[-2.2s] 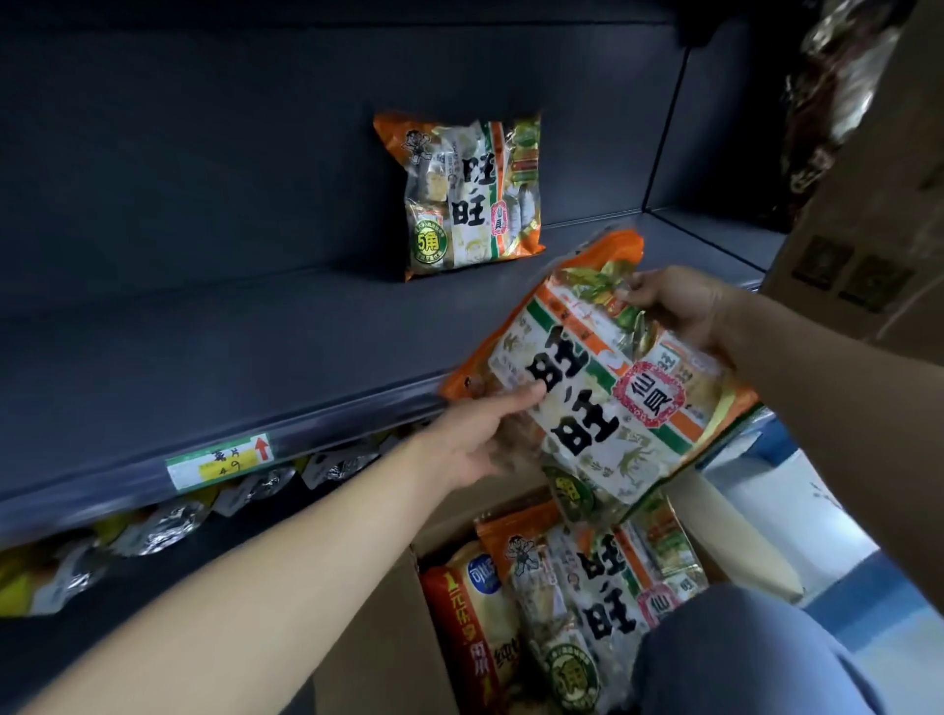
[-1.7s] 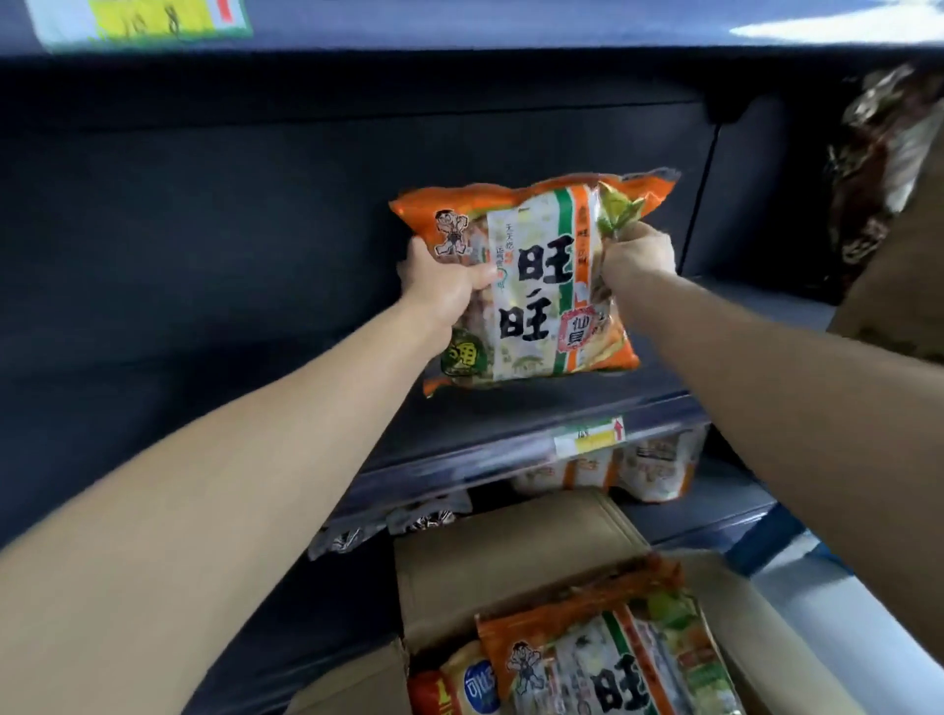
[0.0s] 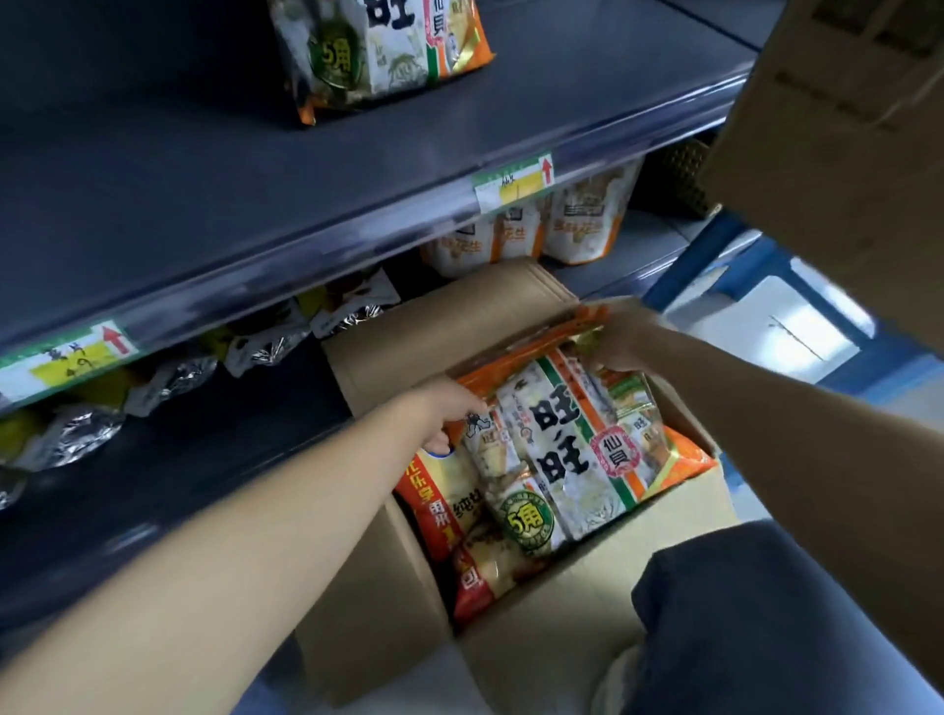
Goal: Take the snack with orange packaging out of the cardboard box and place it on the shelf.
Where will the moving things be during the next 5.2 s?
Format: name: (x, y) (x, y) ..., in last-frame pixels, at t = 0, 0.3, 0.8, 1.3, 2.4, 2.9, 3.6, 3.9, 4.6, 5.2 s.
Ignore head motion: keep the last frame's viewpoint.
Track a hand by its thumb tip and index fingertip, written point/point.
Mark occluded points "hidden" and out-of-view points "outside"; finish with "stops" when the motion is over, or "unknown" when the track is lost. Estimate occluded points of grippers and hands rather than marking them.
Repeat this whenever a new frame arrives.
orange rice cracker bag: (561, 439) (565, 437) (569, 326) outside outside (419, 72) stops
orange rice cracker bag: hidden hidden (547, 420) (547, 420) (547, 420) (547, 420) (552, 425) (554, 417) outside outside
left hand: (490, 411)/(460, 406) (492, 418)/(477, 412) (494, 328)/(440, 287) outside (361, 58)/(286, 28) (484, 267)/(480, 266) (474, 412)/(468, 416) (473, 406)/(485, 410) outside (370, 27)/(326, 4)
right hand: (586, 363)/(598, 345) (594, 386)/(607, 373) (623, 238)/(639, 254) outside (515, 42)/(517, 34) (540, 235)/(537, 239) (575, 387)/(576, 375) (601, 360)/(601, 364) outside outside

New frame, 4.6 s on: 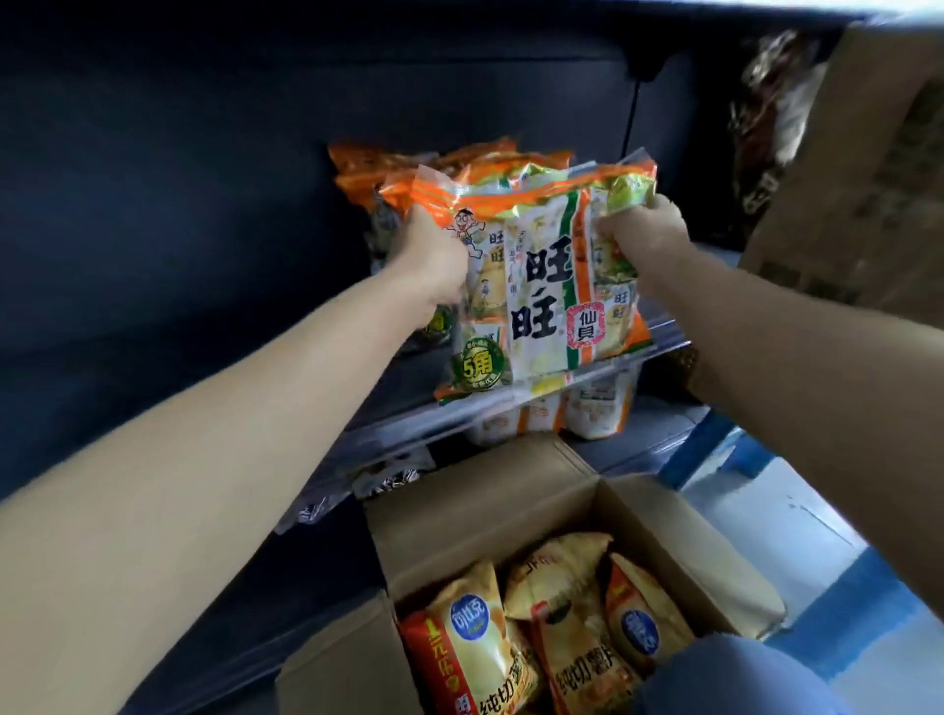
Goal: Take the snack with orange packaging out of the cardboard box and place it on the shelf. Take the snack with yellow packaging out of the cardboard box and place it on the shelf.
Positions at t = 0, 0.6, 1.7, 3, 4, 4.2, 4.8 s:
orange rice cracker bag: (534, 283) (493, 268) (496, 258) stops
yellow potato chip bag: (466, 649) (466, 649) (466, 649) (490, 604) (9, 391) (17, 394) (42, 395)
yellow potato chip bag: (556, 575) (556, 575) (556, 575) (588, 538) (172, 327) (143, 361) (225, 328)
left hand: (442, 252)/(443, 223) (447, 288)/(418, 272) (512, 543)/(488, 536) (456, 597)/(443, 566) outside outside (88, 376)/(46, 372)
right hand: (601, 221)/(609, 210) (522, 261)/(566, 244) (556, 504)/(565, 511) (561, 484)/(573, 489) (153, 250)/(177, 252) (161, 370)/(165, 386) (191, 346)/(221, 331)

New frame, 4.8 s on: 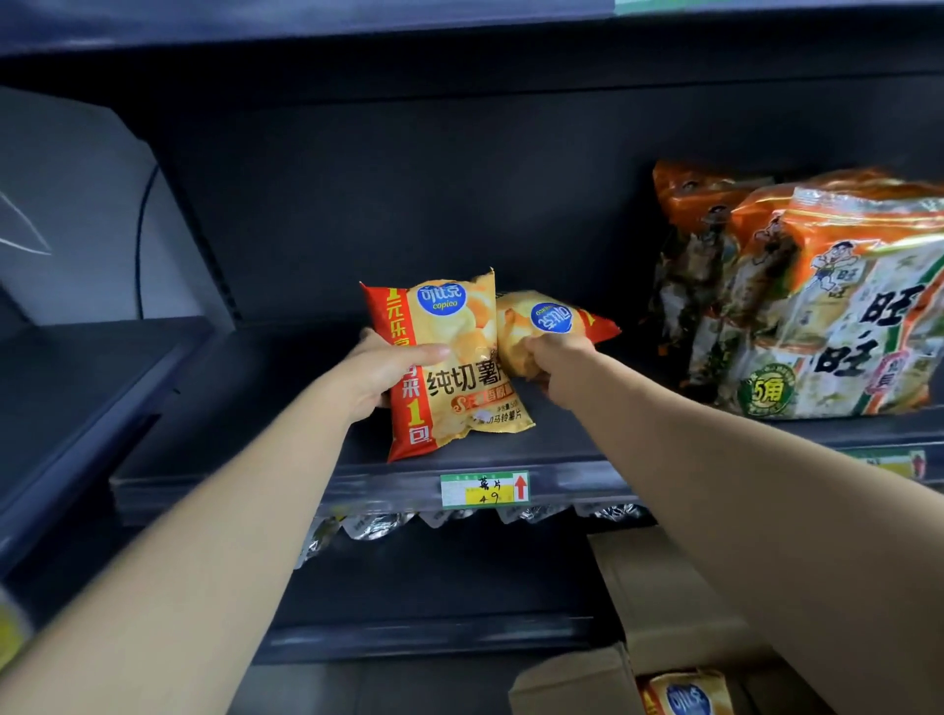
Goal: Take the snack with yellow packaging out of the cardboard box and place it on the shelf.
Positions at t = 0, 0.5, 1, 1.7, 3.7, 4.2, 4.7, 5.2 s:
yellow potato chip bag: (443, 363) (397, 305) (400, 301) (404, 271) hidden hidden (406, 242) (406, 242)
yellow potato chip bag: (546, 330) (501, 253) (497, 274) (508, 265) hidden (511, 262) stops
yellow potato chip bag: (687, 697) hidden hidden hidden outside outside (753, 520) (403, 291)
yellow potato chip bag: hidden hidden hidden hidden outside outside (919, 536) (559, 284)
left hand: (453, 352)/(410, 339) (410, 306)/(354, 287) (406, 322)/(353, 282) (384, 313)/(348, 280) (708, 702)/(679, 702) (779, 629)/(745, 615) (738, 391)/(693, 396) (327, 222)/(311, 220)
right hand: (519, 341)/(532, 331) (556, 236)/(549, 240) (496, 313)/(534, 281) (523, 306)/(558, 274) outside outside outside (630, 164)/(620, 177)

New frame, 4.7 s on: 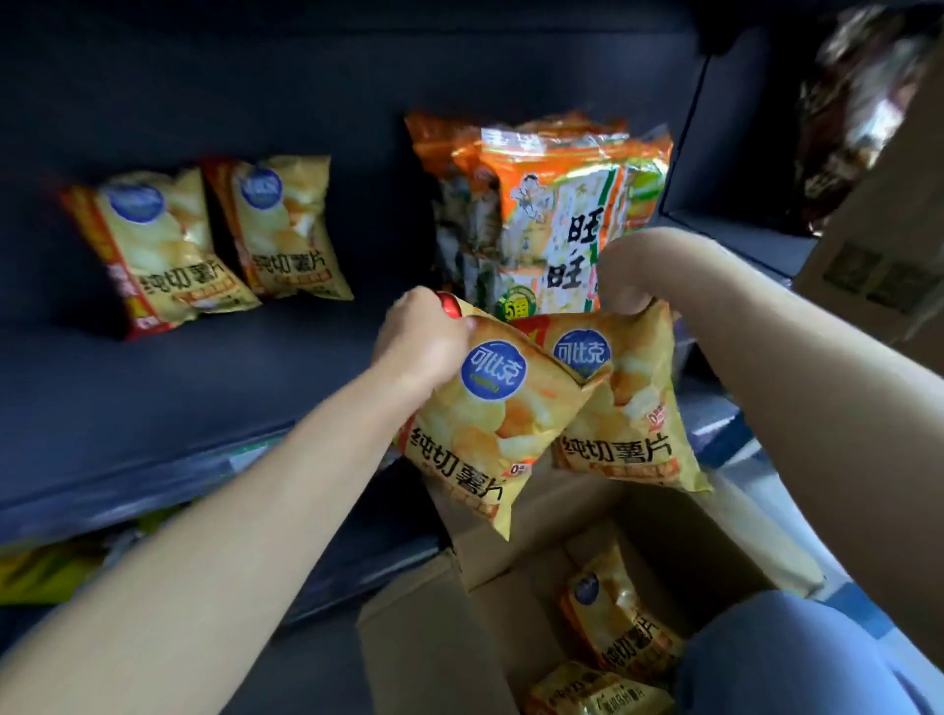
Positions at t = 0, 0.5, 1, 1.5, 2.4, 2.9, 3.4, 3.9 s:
yellow potato chip bag: (487, 413) (143, 267) (158, 310) (178, 287) (177, 249) stops
yellow potato chip bag: (612, 395) (304, 236) (289, 273) (298, 253) (285, 211) stops
yellow potato chip bag: (593, 693) (593, 693) (593, 693) (593, 693) (593, 693) (593, 693) outside outside
left hand: (469, 311)/(443, 324) outside (155, 338)/(89, 309) (157, 319)/(83, 269) (407, 368)/(404, 350) (573, 599)/(564, 593) (639, 702)/(615, 659) (637, 660)/(602, 675)
right hand: (624, 288)/(626, 300) (326, 110)/(333, 124) (279, 289)/(354, 264) (336, 279)/(347, 229) (439, 365)/(437, 366) (621, 542)/(626, 546) (611, 589)/(631, 583) (601, 573)/(615, 570)

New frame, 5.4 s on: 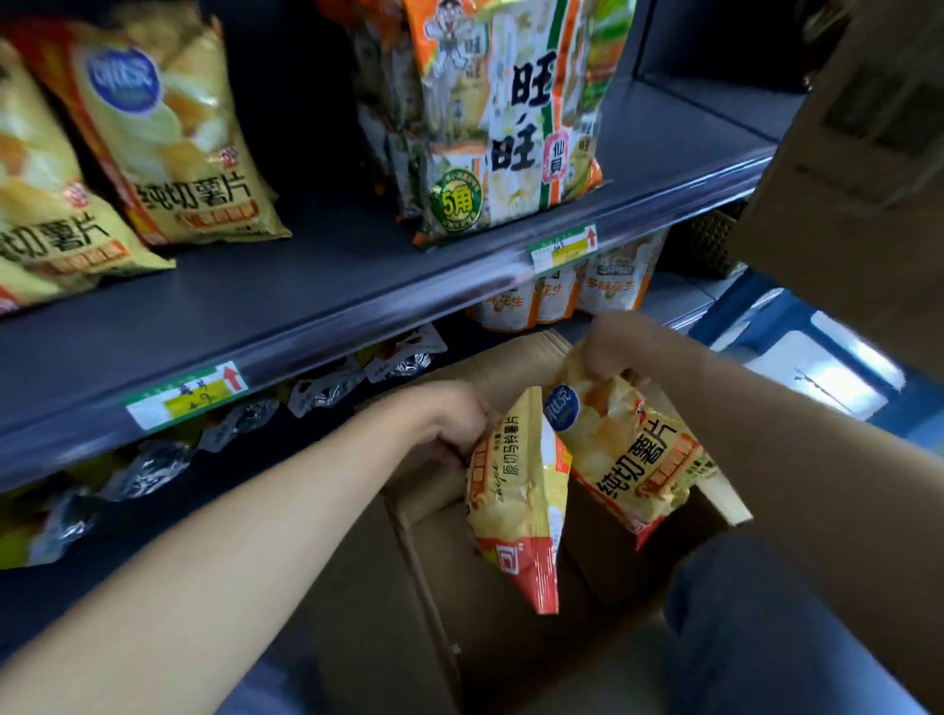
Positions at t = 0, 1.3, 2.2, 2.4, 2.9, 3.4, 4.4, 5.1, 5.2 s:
yellow potato chip bag: (519, 494) outside outside outside outside outside (17, 238) (14, 237) (7, 236)
yellow potato chip bag: (622, 439) (186, 142) (208, 193) (210, 185) (198, 185) (203, 175) (217, 177) (201, 172) (201, 171)
left hand: (460, 447)/(493, 448) outside outside outside (19, 273)/outside (73, 320)/outside (72, 310)/outside (103, 294)/outside (90, 292)/outside
right hand: (604, 364)/(608, 376) (215, 33)/(236, 35) (243, 103)/(246, 96) (239, 91)/(259, 86) (179, 209)/(257, 168) (209, 235)/(246, 171) (269, 204)/(273, 167) (245, 217)/(267, 137) (244, 208)/(263, 138)

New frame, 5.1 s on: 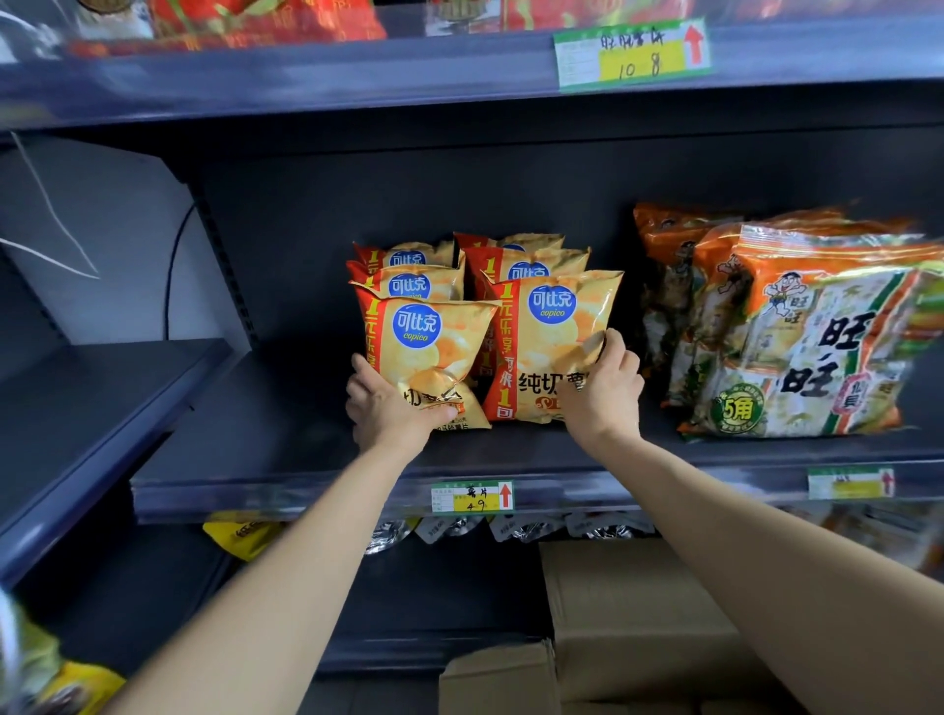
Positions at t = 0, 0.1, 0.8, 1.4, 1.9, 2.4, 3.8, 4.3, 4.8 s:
left hand: (451, 407)/(350, 356) (449, 404)/(355, 351) (664, 372)/(652, 344) (762, 380)/(686, 310) (755, 378)/(695, 307) (751, 370)/(719, 328) outside outside outside
right hand: (568, 383)/(602, 334) (570, 377)/(600, 334) (734, 361)/(755, 323) (781, 387)/(867, 326) (783, 383)/(873, 329) (810, 363)/(829, 333) outside outside outside

